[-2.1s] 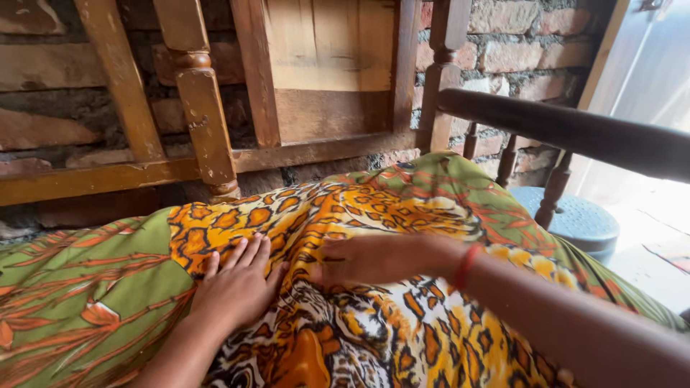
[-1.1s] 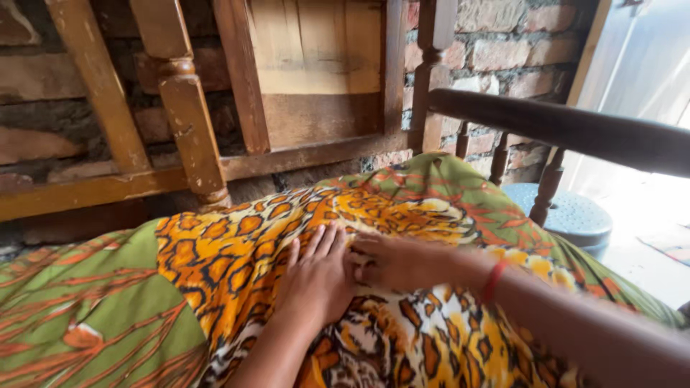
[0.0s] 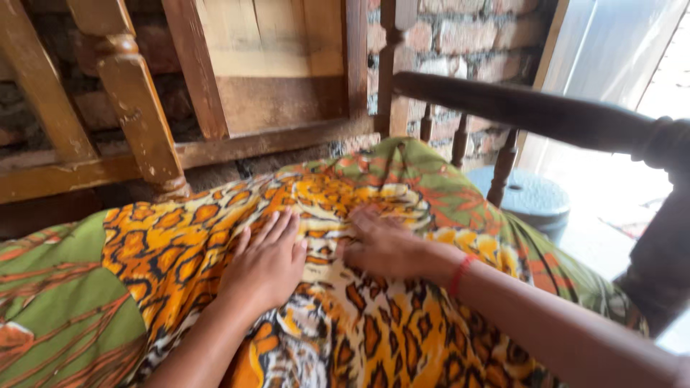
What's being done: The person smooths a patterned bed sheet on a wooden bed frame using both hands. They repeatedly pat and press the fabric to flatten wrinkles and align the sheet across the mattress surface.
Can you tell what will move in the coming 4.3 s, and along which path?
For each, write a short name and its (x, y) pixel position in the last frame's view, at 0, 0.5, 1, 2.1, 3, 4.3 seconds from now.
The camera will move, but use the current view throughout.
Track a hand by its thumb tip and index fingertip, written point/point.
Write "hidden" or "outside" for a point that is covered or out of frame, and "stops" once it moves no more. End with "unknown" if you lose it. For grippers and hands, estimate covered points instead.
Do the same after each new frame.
green and orange leopard-print bed sheet: (321, 257) (327, 255) (330, 250) (310, 244) (316, 261) (314, 265)
left hand: (304, 238)/(293, 210) (304, 241)/(292, 211) (301, 239)/(289, 209) (408, 225)/(408, 210) (438, 204)/(403, 174) (474, 229)/(446, 182)
right hand: (342, 241)/(344, 209) (370, 216)/(386, 179) (372, 220)/(372, 203) (391, 182)/(374, 180) (418, 170)/(392, 188) (414, 174)/(389, 191)

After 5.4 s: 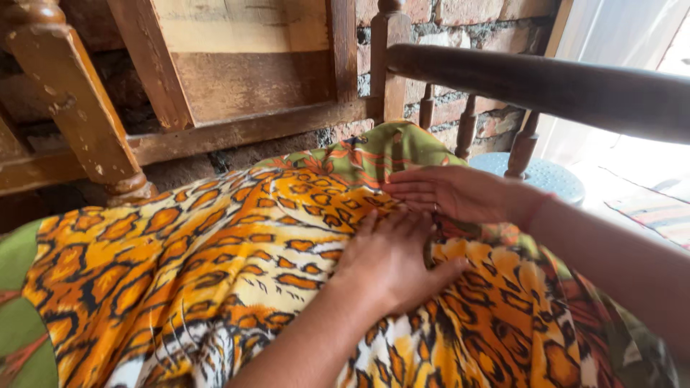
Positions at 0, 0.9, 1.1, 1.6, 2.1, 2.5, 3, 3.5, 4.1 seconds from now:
left hand: (467, 261)/(421, 200) (382, 224)/(370, 195) (382, 229)/(371, 199) (376, 228)/(370, 199) (379, 232)/(368, 201) (478, 320)/(454, 253) (473, 260)/(442, 211) (626, 367)/(582, 281) (496, 290)/(481, 220)
right hand: (410, 169)/(386, 180) (416, 208)/(411, 171) (399, 218)/(384, 202) (400, 227)/(391, 207) (401, 190)/(401, 164) (396, 199)/(390, 193) (409, 170)/(387, 186) (418, 163)/(388, 191) (421, 162)/(390, 190)

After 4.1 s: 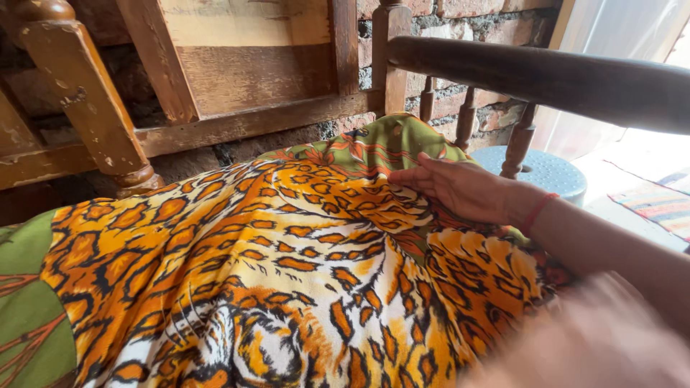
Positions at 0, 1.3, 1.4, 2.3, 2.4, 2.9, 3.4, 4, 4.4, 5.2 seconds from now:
green and orange leopard-print bed sheet: (293, 263) (306, 255) (302, 257) (298, 260) (296, 260) (293, 259) (292, 257) (292, 259) stops
left hand: (486, 272)/(473, 207) (418, 225)/(392, 190) (413, 227)/(389, 193) (406, 215)/(367, 175) (407, 219)/(366, 182) (403, 214)/(365, 178) (400, 213)/(363, 180) (454, 239)/(416, 183) (534, 287)/(496, 221) (574, 376)/(638, 341)
right hand: (419, 153)/(389, 180) (431, 214)/(438, 188) (463, 162)/(468, 172) (439, 241)/(421, 206) (436, 241)/(420, 210) (468, 182)/(479, 155) (420, 207)/(419, 174) (441, 175)/(429, 191) (441, 168)/(423, 191) (433, 184)/(418, 203)

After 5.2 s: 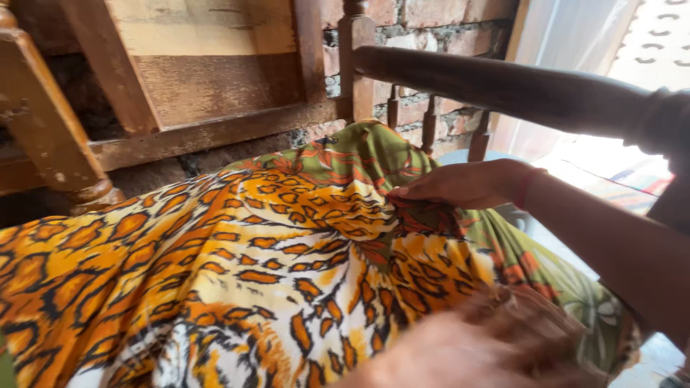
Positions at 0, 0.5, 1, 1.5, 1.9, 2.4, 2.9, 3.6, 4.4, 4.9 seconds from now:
green and orange leopard-print bed sheet: (261, 277) (259, 270) (269, 272) (273, 268) (271, 269) (273, 269) (294, 265) (279, 262) (274, 267) (279, 262)
left hand: (533, 376)/(589, 339) (414, 230)/(394, 186) (391, 242)/(371, 203) (394, 242)/(371, 203) (391, 243)/(368, 203) (393, 244)/(368, 204) (344, 139)/(319, 124) (362, 221)/(336, 180) (343, 217)/(314, 183) (336, 211)/(308, 181)
right hand: (400, 190)/(388, 209) (395, 225)/(387, 186) (429, 223)/(426, 189) (453, 237)/(458, 200) (483, 258)/(503, 215) (402, 222)/(400, 193) (386, 217)/(377, 193) (384, 210)/(379, 188) (368, 192)/(365, 162) (354, 197)/(343, 177)

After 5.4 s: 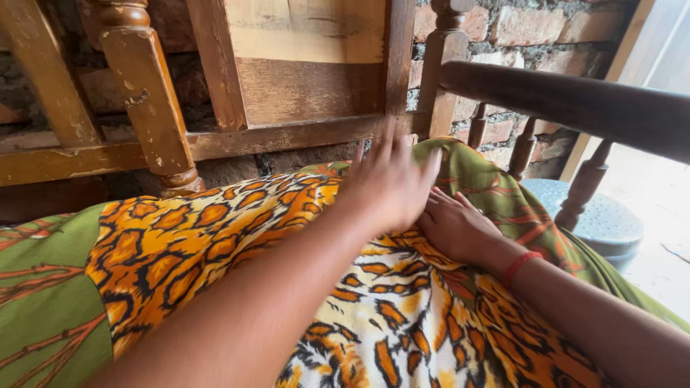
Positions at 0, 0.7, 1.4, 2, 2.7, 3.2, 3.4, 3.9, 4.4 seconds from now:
green and orange leopard-print bed sheet: (350, 291) (350, 298) (347, 301) (348, 297) (350, 272) (341, 286) (352, 282) (338, 295) (336, 293)
left hand: (434, 153)/(397, 130) (390, 212)/(361, 182) (390, 210)/(360, 180) (388, 209)/(358, 179) (439, 191)/(408, 144) (424, 221)/(390, 191) (424, 217)/(391, 186) (419, 228)/(386, 196) (475, 214)/(430, 185)
right hand: (416, 216)/(415, 197) (418, 198)/(425, 166) (430, 184)/(440, 158) (452, 175)/(474, 136) (459, 248)/(462, 209) (527, 236)/(548, 192) (524, 264)/(540, 222) (547, 250)/(575, 230) (538, 264)/(567, 257)

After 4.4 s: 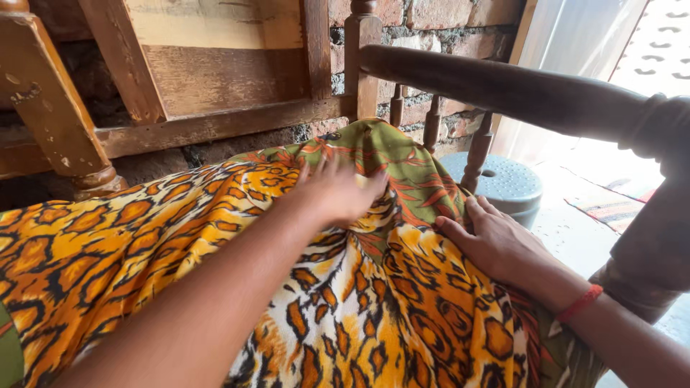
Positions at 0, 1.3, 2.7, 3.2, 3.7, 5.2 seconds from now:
green and orange leopard-print bed sheet: (270, 267) (265, 261) (282, 255) (280, 265) (278, 266) (259, 252)
left hand: (385, 181)/(350, 160) (394, 218)/(359, 184) (384, 232)/(363, 196) (373, 224)/(341, 190) (356, 246)/(331, 208) (332, 265)/(293, 194)
right hand: (440, 219)/(467, 211) (460, 265)/(467, 212) (402, 220)/(398, 191) (447, 184)/(429, 150) (412, 245)/(408, 227) (382, 245)/(386, 218)

